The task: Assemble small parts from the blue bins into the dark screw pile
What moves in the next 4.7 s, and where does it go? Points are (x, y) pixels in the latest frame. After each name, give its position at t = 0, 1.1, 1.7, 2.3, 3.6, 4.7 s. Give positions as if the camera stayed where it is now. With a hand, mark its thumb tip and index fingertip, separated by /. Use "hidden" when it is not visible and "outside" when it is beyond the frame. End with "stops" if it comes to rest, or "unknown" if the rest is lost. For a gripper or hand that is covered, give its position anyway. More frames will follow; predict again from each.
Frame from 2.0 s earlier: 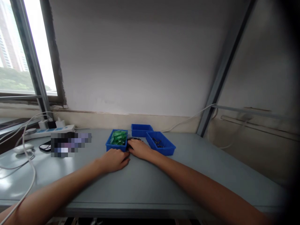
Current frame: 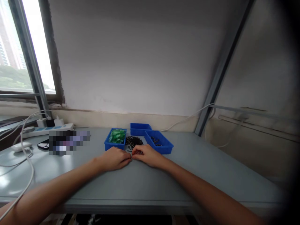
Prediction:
right hand: (133, 157)/(132, 157) (131, 158)/(133, 162) stops

